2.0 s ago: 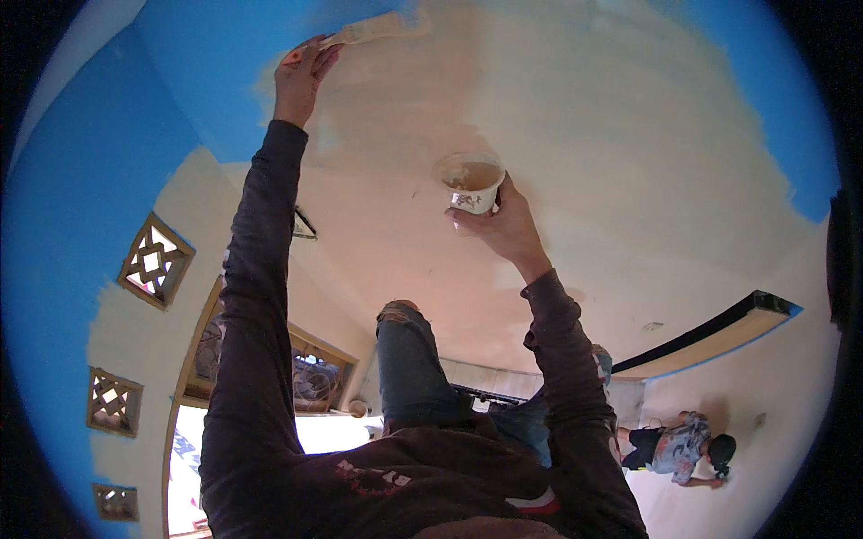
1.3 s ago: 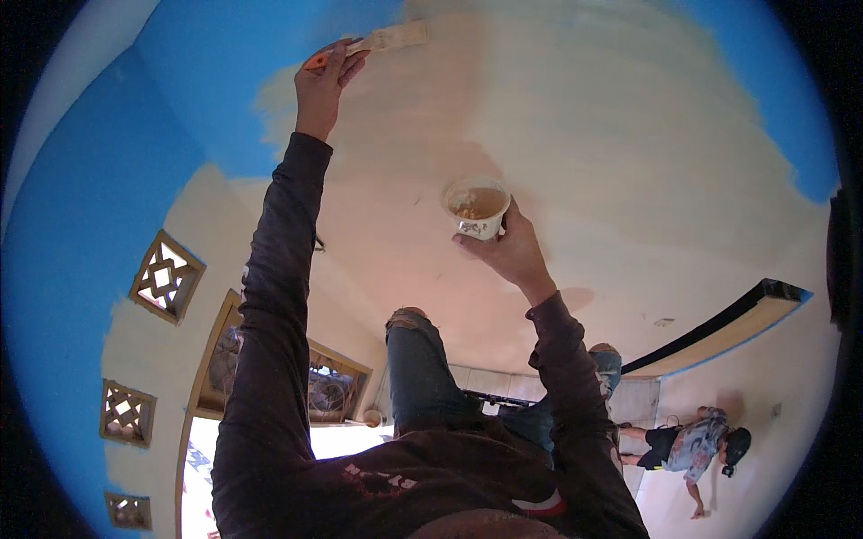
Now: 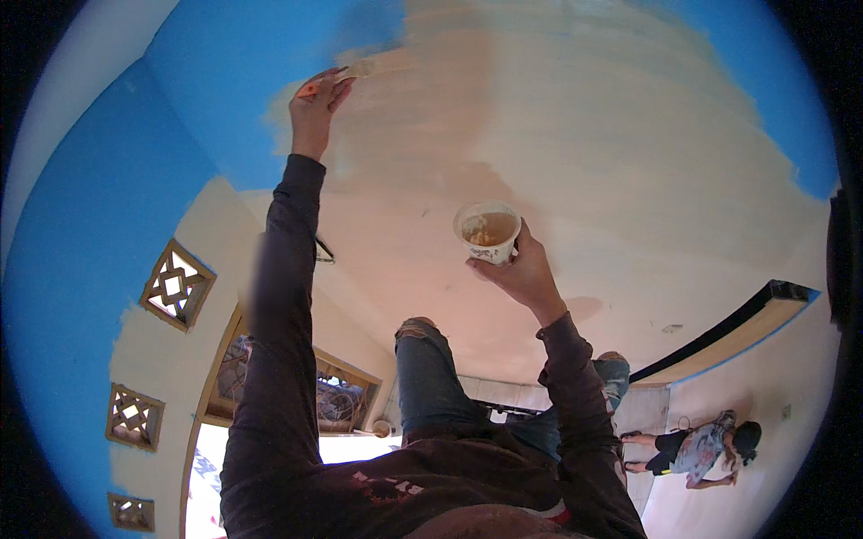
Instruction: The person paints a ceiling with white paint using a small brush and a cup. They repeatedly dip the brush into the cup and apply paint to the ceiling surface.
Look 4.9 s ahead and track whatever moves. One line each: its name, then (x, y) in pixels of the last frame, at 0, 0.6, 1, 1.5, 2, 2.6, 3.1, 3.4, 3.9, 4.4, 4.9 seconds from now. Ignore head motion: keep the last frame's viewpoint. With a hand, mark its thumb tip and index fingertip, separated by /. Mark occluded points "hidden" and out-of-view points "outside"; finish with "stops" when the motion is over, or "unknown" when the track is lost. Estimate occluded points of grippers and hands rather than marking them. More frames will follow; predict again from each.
paintbrush with orange-tipped handle: (351, 73) (257, 94) (356, 48) (307, 74) (253, 96) (384, 173) (285, 64) (320, 54) (335, 56) (306, 63) (236, 94)
white plastic paint cup: (488, 232) (491, 235) (484, 235) (494, 239) (504, 241) (507, 261) (501, 279) (501, 283) (501, 297) stops
left hand: (326, 76)/(336, 70) (239, 104)/(243, 99) (326, 57)/(337, 50) (286, 82)/(295, 78) (234, 112)/(241, 107) (354, 164)/(369, 164) (272, 76)/(280, 65) (298, 66)/(305, 55) (325, 62)/(327, 50) (284, 73)/(288, 68) (225, 103)/(225, 98)
right hand: (472, 262)/(494, 221) (476, 263)/(498, 225) (468, 265)/(490, 226) (477, 268)/(501, 230) (484, 266)/(509, 229) (490, 288)/(516, 243) (485, 305)/(507, 264) (485, 310)/(507, 268) (484, 323)/(508, 281) stops

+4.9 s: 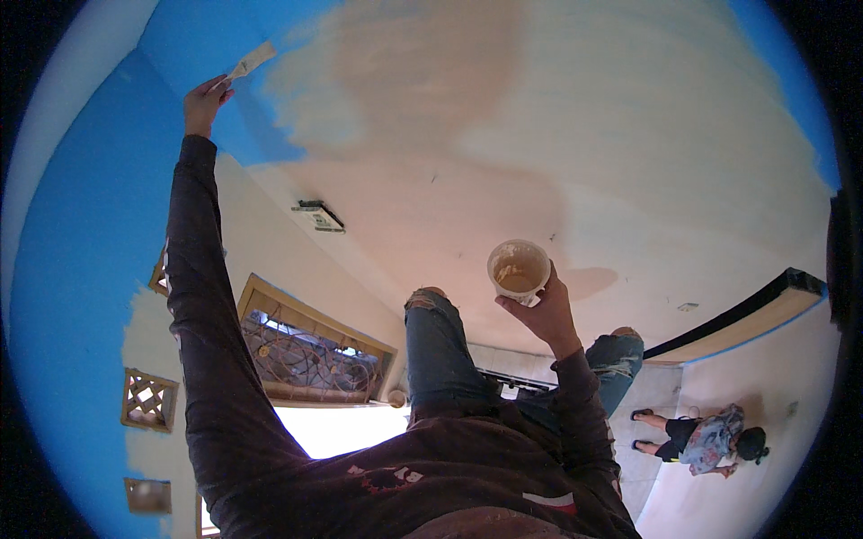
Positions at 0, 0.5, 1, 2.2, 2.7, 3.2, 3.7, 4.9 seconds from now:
paintbrush with orange-tipped handle: (240, 69) (355, 20) (333, 29) (229, 91) (295, 54) (354, 35) (406, 30) (307, 42)
white plastic paint cup: (519, 271) (520, 273) (525, 274) (533, 274) (534, 279) (533, 279) (531, 279) (541, 279)
left hand: (229, 78)/(229, 74) (328, 32)/(334, 23) (311, 40)/(313, 34) (229, 99)/(228, 100) (301, 61)/(295, 58) (363, 50)/(364, 51) (414, 54)/(413, 50) (287, 53)/(291, 48)

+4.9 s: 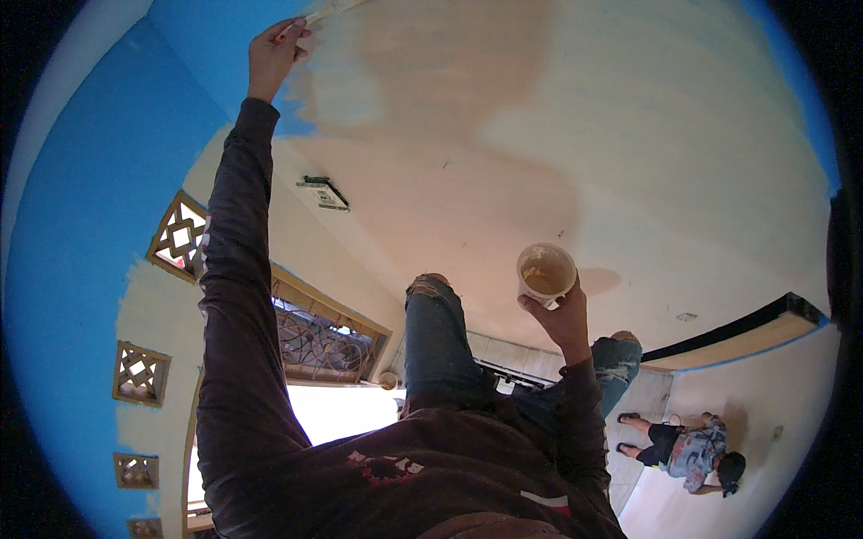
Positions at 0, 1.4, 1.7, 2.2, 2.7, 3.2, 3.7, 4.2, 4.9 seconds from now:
paintbrush with orange-tipped handle: (318, 15) (308, 5) outside (423, 72) outside outside (291, 14) (238, 48) hidden
white plastic paint cup: (546, 274) (547, 275) (547, 277) (565, 265) (551, 266) (550, 271) (550, 276) (557, 280) (562, 284)
left hand: (297, 24)/(301, 20) (310, 16)/(302, 25) (361, 4)/(356, 9) (385, 98)/(390, 69) outside (313, 1)/outside (248, 42)/(278, 12) (219, 79)/(226, 54) (331, 21)/(323, 28)
right hand: (523, 297)/(550, 263) (524, 301)/(551, 265) (523, 303)/(551, 267) (538, 290)/(570, 252) (528, 293)/(558, 254) (525, 297)/(554, 258) (526, 301)/(554, 264) (534, 304)/(561, 270) (538, 308)/(565, 273)

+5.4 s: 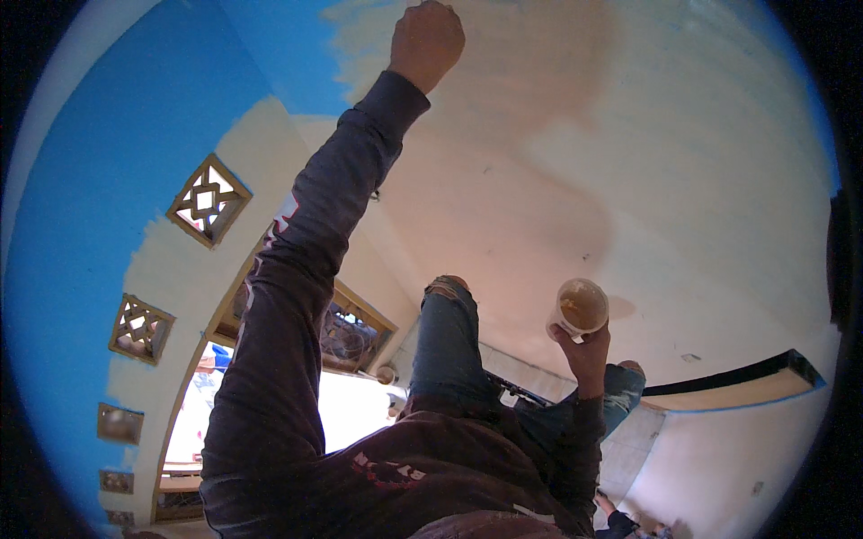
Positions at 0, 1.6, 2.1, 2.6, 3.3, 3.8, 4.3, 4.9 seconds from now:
paintbrush with orange-tipped handle: hidden (506, 223) (497, 278) (540, 283) (656, 453) (606, 402) (450, 85) (412, 5)
white plastic paint cup: (581, 309) (588, 330) (574, 337) (586, 339) (597, 343) (593, 340) stops
left hand: (447, 15)/(432, 24) (492, 221)/(502, 224) (482, 271)/(488, 281) (542, 294)/(540, 288) (607, 432)/(610, 421) (613, 430)/(615, 418) (409, 76)/(422, 82) (376, 11)/(390, 11)
right hand: (554, 328)/(583, 299) (564, 345)/(591, 319) (552, 351)/(578, 328) (565, 352)/(589, 332) (572, 352)/(603, 334) (571, 350)/(597, 334) stops

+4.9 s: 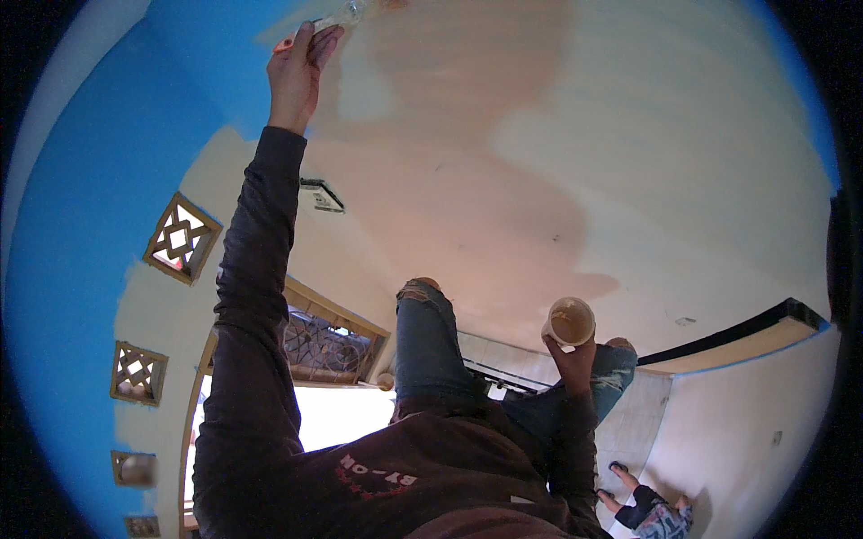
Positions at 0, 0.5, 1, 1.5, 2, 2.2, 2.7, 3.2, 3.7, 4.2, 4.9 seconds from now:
paintbrush with orange-tipped handle: (340, 18) (347, 14) (347, 13) (282, 41) (228, 79) (230, 74) (305, 40) (253, 55) (338, 37) (459, 152) (530, 290)
white plastic paint cup: (569, 323) (567, 323) (568, 324) (569, 323) (567, 324) (565, 322) (565, 323) (564, 323) (563, 322) (564, 322) (545, 317)
left hand: (305, 30)/(319, 27) (329, 14)/(344, 14) (318, 20)/(335, 18) (261, 48)/(268, 46) (216, 82)/(220, 82) (231, 73)/(233, 74) (308, 44)/(302, 40) (256, 56)/(255, 58) (346, 40)/(337, 29) (440, 160)/(446, 148) (526, 283)/(526, 280)

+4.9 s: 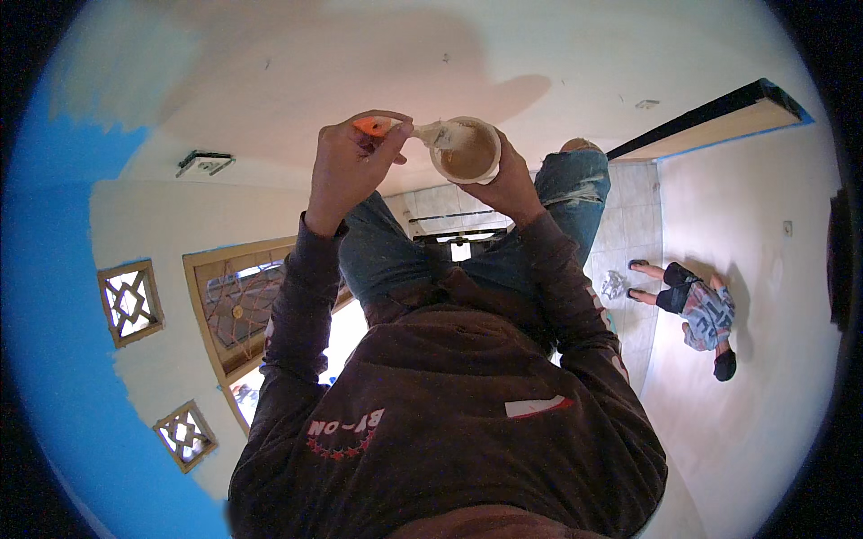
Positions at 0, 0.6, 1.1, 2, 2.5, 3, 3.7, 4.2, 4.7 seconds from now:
paintbrush with orange-tipped handle: (418, 132) (160, 29) hidden hidden (39, 164) (49, 108) hidden hidden hidden
white plastic paint cup: (465, 151) (471, 150) (475, 152) (480, 150) (481, 147) (484, 149) (481, 149) (481, 150) hidden
left hand: (405, 128)/(408, 123) (124, 66)/(136, 59) unknown

